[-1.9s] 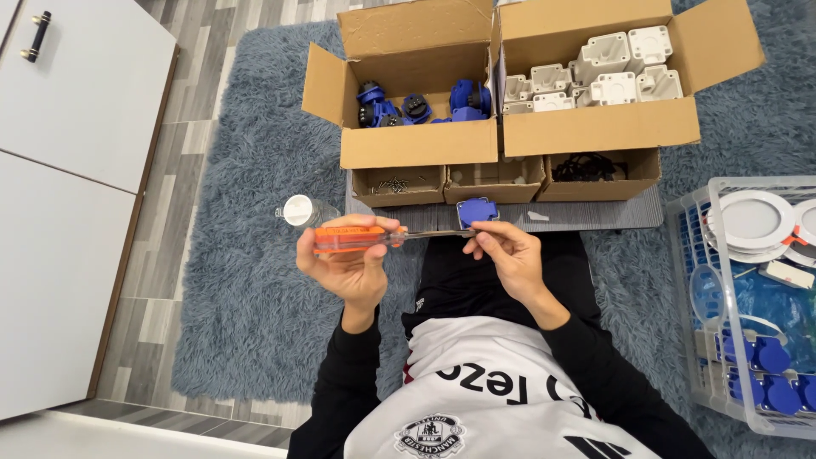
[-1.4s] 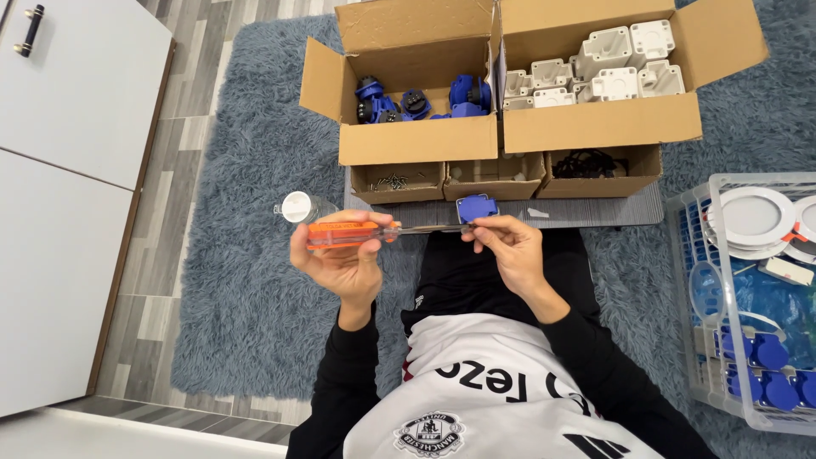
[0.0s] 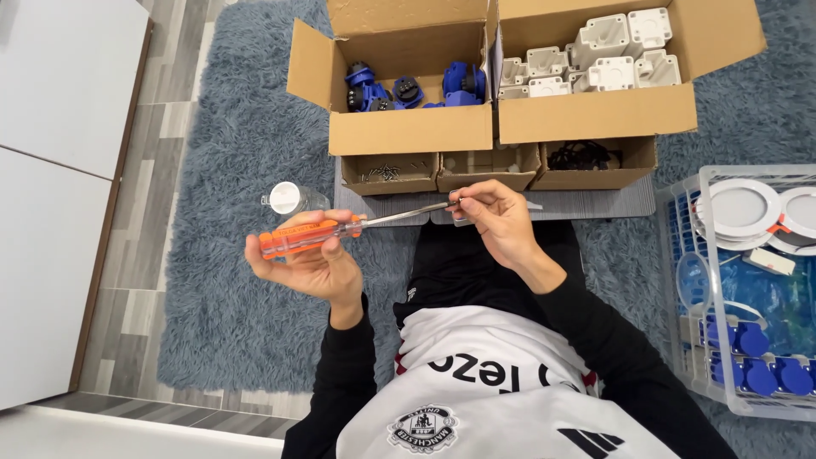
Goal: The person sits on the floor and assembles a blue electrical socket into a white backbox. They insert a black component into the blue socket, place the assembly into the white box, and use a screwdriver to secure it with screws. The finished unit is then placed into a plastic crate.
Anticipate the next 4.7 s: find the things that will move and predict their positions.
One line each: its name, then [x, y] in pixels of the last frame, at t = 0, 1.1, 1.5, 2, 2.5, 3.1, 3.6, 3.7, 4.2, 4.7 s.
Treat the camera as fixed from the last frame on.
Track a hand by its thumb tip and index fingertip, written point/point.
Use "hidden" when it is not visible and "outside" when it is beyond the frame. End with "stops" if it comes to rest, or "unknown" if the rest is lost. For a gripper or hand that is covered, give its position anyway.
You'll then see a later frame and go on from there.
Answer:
orange-handled screwdriver: [342, 229] [348, 227] [349, 217] [400, 194] [431, 181] [435, 177] [435, 178] [440, 182] [444, 183] [449, 181]
left hand: [328, 234]/[244, 237] [330, 227]/[247, 226] [348, 212]/[266, 202] [418, 199]/[370, 172] [454, 194]/[435, 158] [447, 179]/[441, 141] [445, 183]/[445, 143] [434, 180]/[447, 144] [442, 183]/[451, 144] [456, 184]/[459, 144]
right hand: [465, 200]/[463, 192] [468, 212]/[469, 202] [467, 224]/[465, 200] [466, 230]/[465, 201] [466, 229]/[465, 200] stops

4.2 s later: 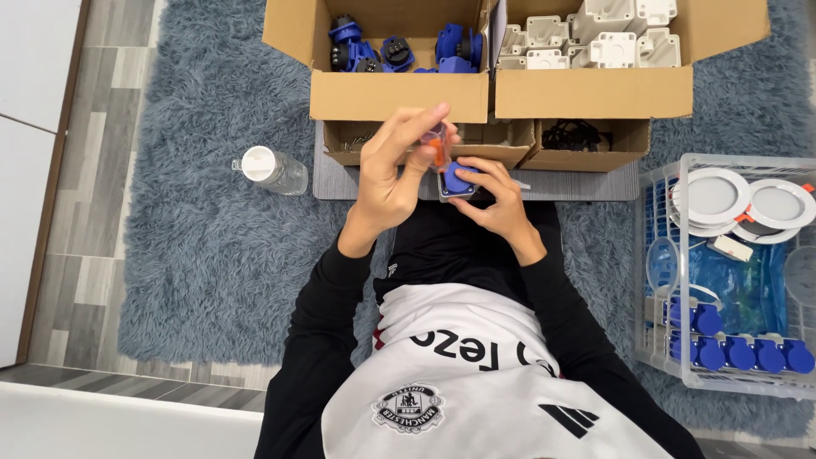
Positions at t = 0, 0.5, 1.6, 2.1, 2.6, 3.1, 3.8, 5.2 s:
left hand: [436, 149]/[449, 106] [451, 151]/[458, 107] [463, 163]/[463, 110] [445, 150]/[464, 112] [450, 158]/[472, 118] [459, 169]/[466, 118] [441, 153]/[466, 117] [462, 163]/[468, 118]

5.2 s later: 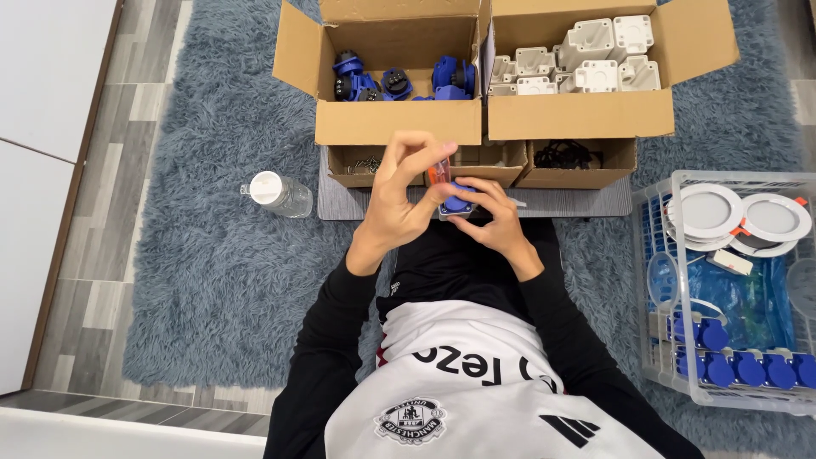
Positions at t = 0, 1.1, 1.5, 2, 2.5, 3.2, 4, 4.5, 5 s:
orange-handled screwdriver: [440, 172] [445, 173] [444, 172] [446, 172] [452, 175] [449, 175] [449, 172] [448, 170] [437, 237]
left hand: [455, 181]/[458, 140] [446, 178]/[457, 141] [447, 178]/[456, 139] [448, 178]/[457, 137] [453, 184]/[465, 143] [464, 188]/[461, 144] [462, 185]/[461, 139] [468, 190]/[456, 135] [448, 247]/[436, 220]

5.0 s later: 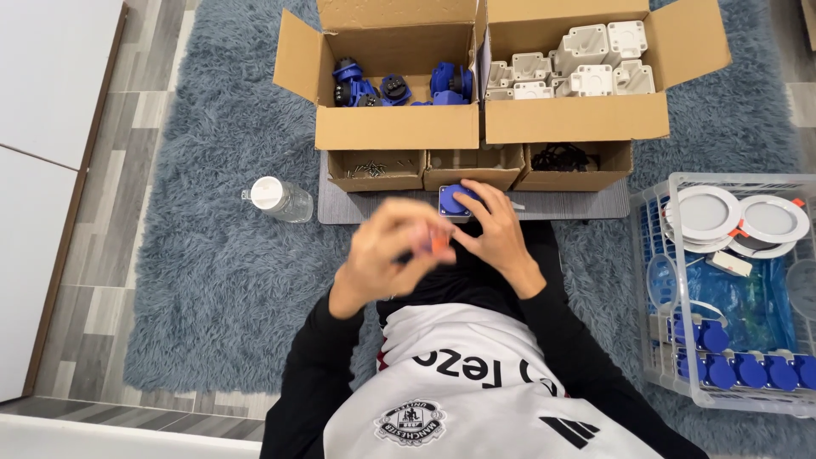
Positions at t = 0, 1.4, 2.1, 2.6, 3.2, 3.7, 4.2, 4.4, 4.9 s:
orange-handled screwdriver: [436, 241] [480, 310] stops
blue socket in white backbox: [456, 201] [464, 251] [463, 251] [464, 250] [468, 253] [467, 251] [464, 250] stops
left hand: [447, 251]/[434, 224] [430, 244]/[462, 229] [464, 276]/[455, 227] [463, 275]/[459, 232] [455, 266]/[456, 225] [464, 269]/[460, 231] [458, 261]/[455, 221] [459, 261]/[456, 221] [455, 257]/[456, 229]
right hand: [449, 222]/[454, 192] [466, 277]/[471, 231] [470, 272]/[471, 225] [466, 284]/[472, 216] [469, 274]/[469, 230] [477, 255]/[473, 217] [470, 275]/[469, 224] stops

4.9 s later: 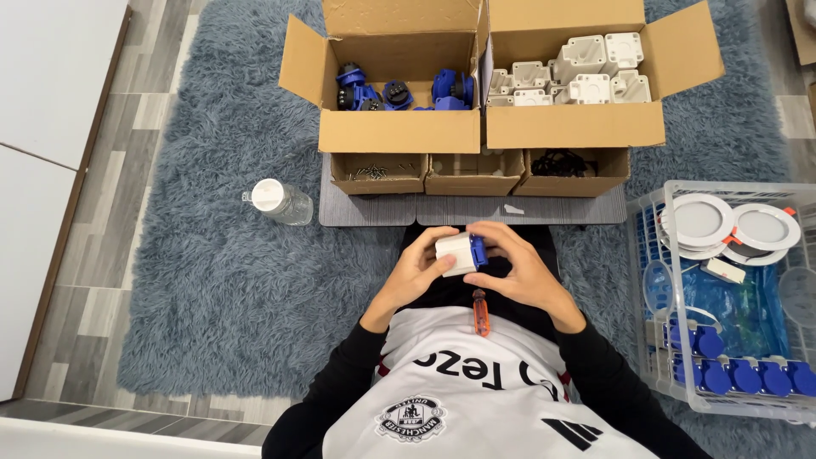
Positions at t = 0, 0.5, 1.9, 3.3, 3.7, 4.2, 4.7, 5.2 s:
left hand: [455, 260]/[457, 232] [462, 271]/[453, 222] [461, 262]/[461, 230] [462, 270]/[463, 232] [468, 276]/[463, 235] [459, 267]/[455, 224] stops
right hand: [467, 277]/[468, 227] [473, 272]/[474, 230] [477, 262]/[475, 219] [470, 279]/[466, 237] [479, 262]/[474, 223] [473, 267]/[473, 229] stops

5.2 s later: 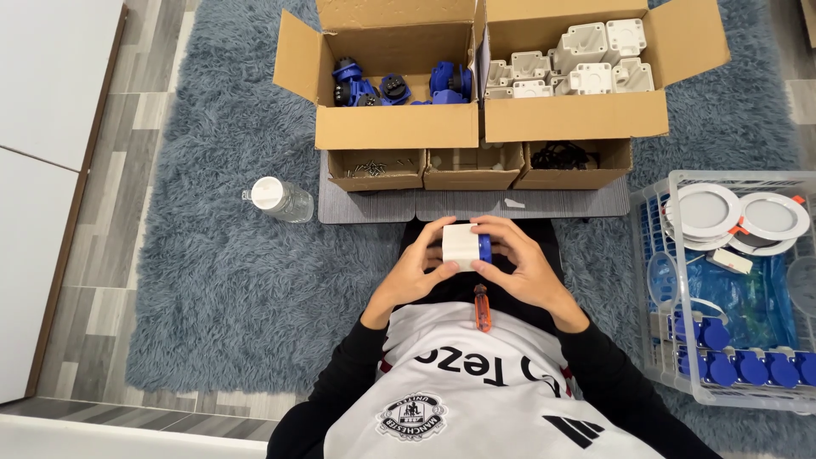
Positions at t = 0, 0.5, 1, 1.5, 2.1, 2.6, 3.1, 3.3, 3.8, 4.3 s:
blue socket in white backbox: [465, 246] [469, 248] [464, 250] [489, 255] [688, 288] outside outside [776, 340] [739, 353] [741, 335]
left hand: [458, 266]/[454, 219] [466, 274]/[460, 226] [460, 262]/[458, 227] [479, 281]/[474, 232] [458, 240]/[459, 219] [461, 247]/[464, 231] [469, 253]/[472, 242] [472, 253]/[473, 242] [456, 254]/[459, 240] [413, 144]/[413, 128]
right hand: [473, 263]/[472, 228] [481, 253]/[477, 222] [471, 276]/[471, 222] [499, 267]/[495, 227] unknown

